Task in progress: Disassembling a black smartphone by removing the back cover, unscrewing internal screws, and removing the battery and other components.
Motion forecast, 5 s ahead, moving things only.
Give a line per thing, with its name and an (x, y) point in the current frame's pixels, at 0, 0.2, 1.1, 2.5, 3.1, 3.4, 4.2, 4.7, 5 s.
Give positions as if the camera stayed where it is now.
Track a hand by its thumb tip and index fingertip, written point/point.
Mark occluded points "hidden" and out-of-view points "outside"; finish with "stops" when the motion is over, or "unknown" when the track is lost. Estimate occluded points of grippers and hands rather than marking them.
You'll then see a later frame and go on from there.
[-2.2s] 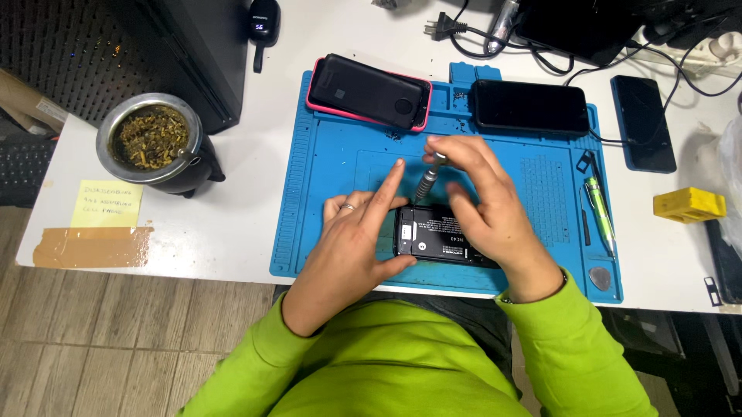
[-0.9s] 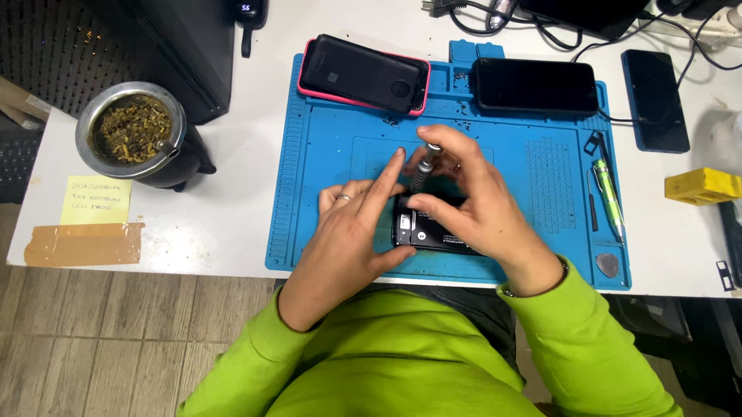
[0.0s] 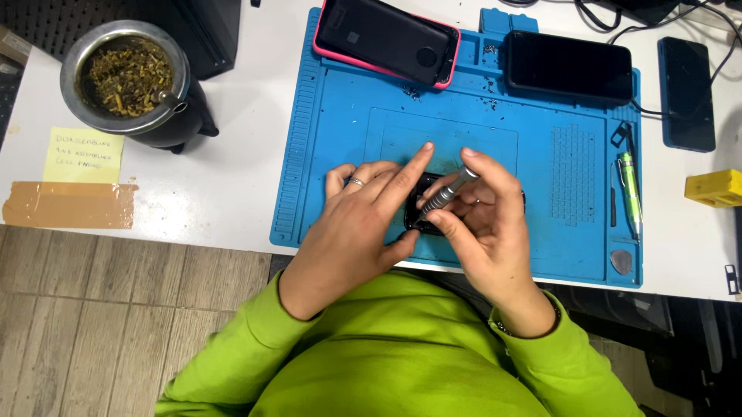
silver precision screwdriver: (444, 196) (442, 197) (428, 205) (428, 206) (432, 205) (432, 200) (434, 206) (433, 208) (430, 201)
right hand: (431, 214)/(467, 157) (430, 217)/(461, 158) (428, 218)/(437, 174) (425, 218)/(444, 169) (443, 213)/(452, 170) (416, 230)/(452, 166) (461, 208)/(453, 178) (445, 216)/(457, 176) (426, 218)/(450, 174)

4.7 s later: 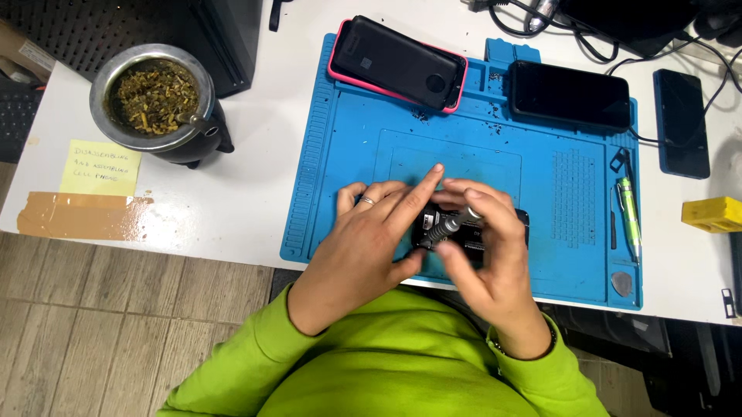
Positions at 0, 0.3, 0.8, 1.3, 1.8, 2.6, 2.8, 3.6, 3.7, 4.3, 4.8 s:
black smartphone without back cover: (471, 228) (469, 227) (467, 224) (472, 224) (468, 223) (476, 231) (480, 233) (492, 252) (479, 248) (484, 246) (433, 150)
silver precision screwdriver: (446, 228) (444, 222) (472, 228) (463, 230) (457, 239) (570, 232) (565, 216) stops
black Motorola battery: (466, 234) (463, 232) (459, 217) (461, 217) (459, 219) (466, 228) (471, 231) (481, 252) (474, 248) hidden hidden
left hand: (422, 252)/(438, 172) (421, 253)/(438, 171) (424, 250)/(440, 171) (423, 252)/(439, 171) (421, 253)/(434, 165) (422, 258)/(435, 174) (428, 261)/(452, 185) (471, 258)/(488, 219) (458, 264)/(476, 221) (475, 272)/(519, 205) (440, 150)/(443, 108)
right hand: (456, 235)/(469, 199) (437, 237)/(463, 196) (459, 242)/(504, 198) (455, 246)/(491, 203) (460, 250)/(493, 219) (560, 249)/(599, 217) (555, 234)/(605, 197) (513, 265)/(541, 230) (481, 298)/(510, 237) (559, 308)/(591, 276) (600, 315)/(628, 288)

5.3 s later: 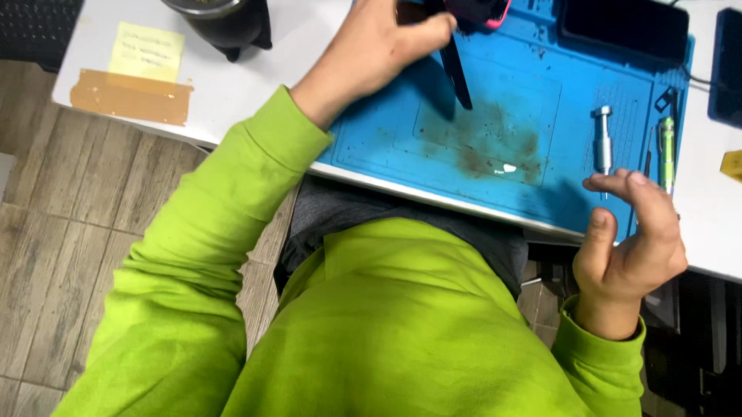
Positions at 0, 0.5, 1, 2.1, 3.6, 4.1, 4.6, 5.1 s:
black smartphone without back cover: (452, 52) (505, 65) (529, 71) (475, 132) (458, 112) (456, 114) (466, 110) (470, 108)
black Motorola battery: hidden (511, 91) (533, 94) (481, 134) (583, 90) (615, 69) (608, 75) (608, 75)
left hand: (448, 17)/(443, 3) (536, 35)/outside (545, 57)/outside (467, 137)/(514, 45) (423, 98)/(489, 77) (410, 94)/(472, 77) (422, 83)/(471, 58) (428, 79)/(464, 48)
right hand: (610, 210)/(639, 180) (544, 178)/(547, 156) (518, 166)/(506, 156) (505, 166)/(496, 144) (608, 106)/(619, 105) (647, 66)/(652, 60) outside (682, 220)/(682, 214)

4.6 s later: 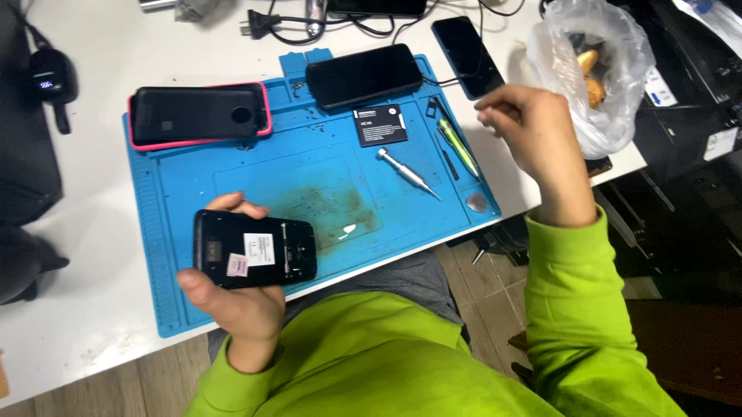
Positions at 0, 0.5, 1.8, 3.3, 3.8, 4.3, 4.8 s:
black smartphone without back cover: (255, 249) (259, 242) (257, 232) (247, 246) (244, 262) (261, 276) (264, 281)
metal prying pick: (477, 202) (477, 202) (476, 201) (278, 232) (287, 245) (300, 258) (298, 258)
left hand: (182, 273)/(241, 200) (188, 264)/(229, 195) (185, 247)/(229, 190) (219, 246)/(240, 194) (236, 273)/(257, 215) (263, 292)/(274, 231) (268, 298)/(284, 235)
right hand: (480, 114)/(475, 109) (495, 196)/(492, 191) (489, 204)/(495, 194) (285, 227)/(291, 239) (292, 241)/(288, 251) (301, 254)/(294, 265) (300, 253)/(300, 270)

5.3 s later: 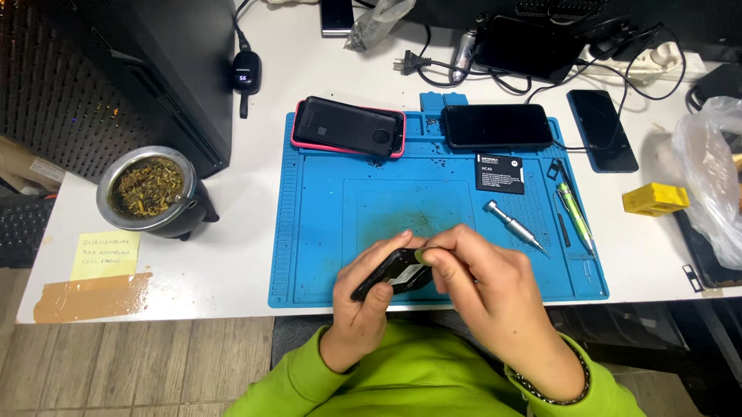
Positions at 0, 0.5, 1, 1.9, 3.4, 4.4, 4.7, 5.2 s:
black smartphone without back cover: (397, 273) (396, 241) (405, 240) (400, 239) (445, 221) (426, 215) stops
metal prying pick: (422, 256) (412, 272) hidden hidden hidden (434, 272) (429, 275) (426, 277)
left hand: (387, 286)/(410, 237) (365, 266)/(374, 190) (371, 263)/(372, 187) (374, 269)/(381, 195) (416, 257)/(391, 197) (412, 268)/(422, 228) (412, 273)/(421, 233) (414, 275)/(421, 234)
right hand: (431, 257)/(428, 263) (421, 275)/(411, 274) (422, 281)/(402, 258) (407, 282)/(399, 258) (458, 248)/(448, 248) (439, 281)/(441, 277) (437, 282)/(436, 277) (434, 285)/(436, 278)

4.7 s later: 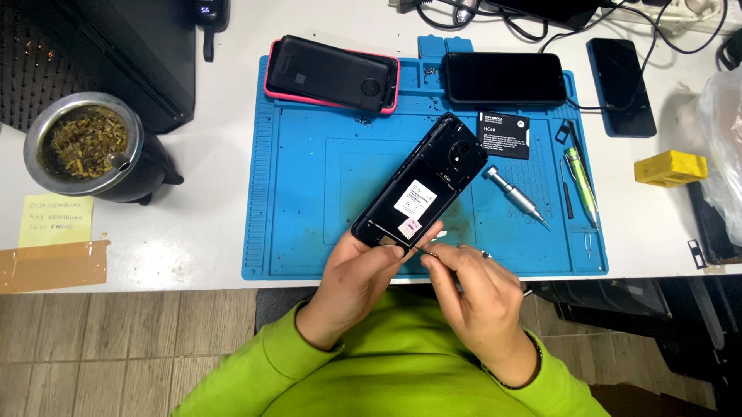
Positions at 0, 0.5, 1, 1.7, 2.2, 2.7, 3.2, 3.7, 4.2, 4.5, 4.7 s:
black smartphone without back cover: (420, 185) (421, 188) (431, 204) (433, 203) (424, 194) (434, 198) (437, 197) (434, 197) (461, 216) (467, 208) (434, 238)
metal prying pick: (422, 250) (418, 253) (415, 260) (418, 250) (420, 243) (409, 243) (419, 233) (414, 236) (442, 237) (419, 248) (436, 238)
left hand: (403, 248)/(415, 204) (405, 250)/(415, 204) (412, 257)/(415, 198) (409, 257)/(433, 192) (407, 254)/(412, 197) (410, 260)/(417, 198) (416, 247)/(421, 186) (417, 244)/(421, 187) (428, 260)/(454, 207) (423, 261)/(450, 207) (431, 259)/(444, 219)
right hand: (429, 259)/(430, 253) (427, 262)/(429, 255) (416, 266)/(423, 257) (426, 258)/(419, 243) (426, 245)/(423, 253) (415, 246)/(417, 245) (427, 237)/(426, 231) (426, 242)/(420, 239) (451, 231)/(455, 233) (430, 253)/(433, 256) (439, 236)/(440, 236)

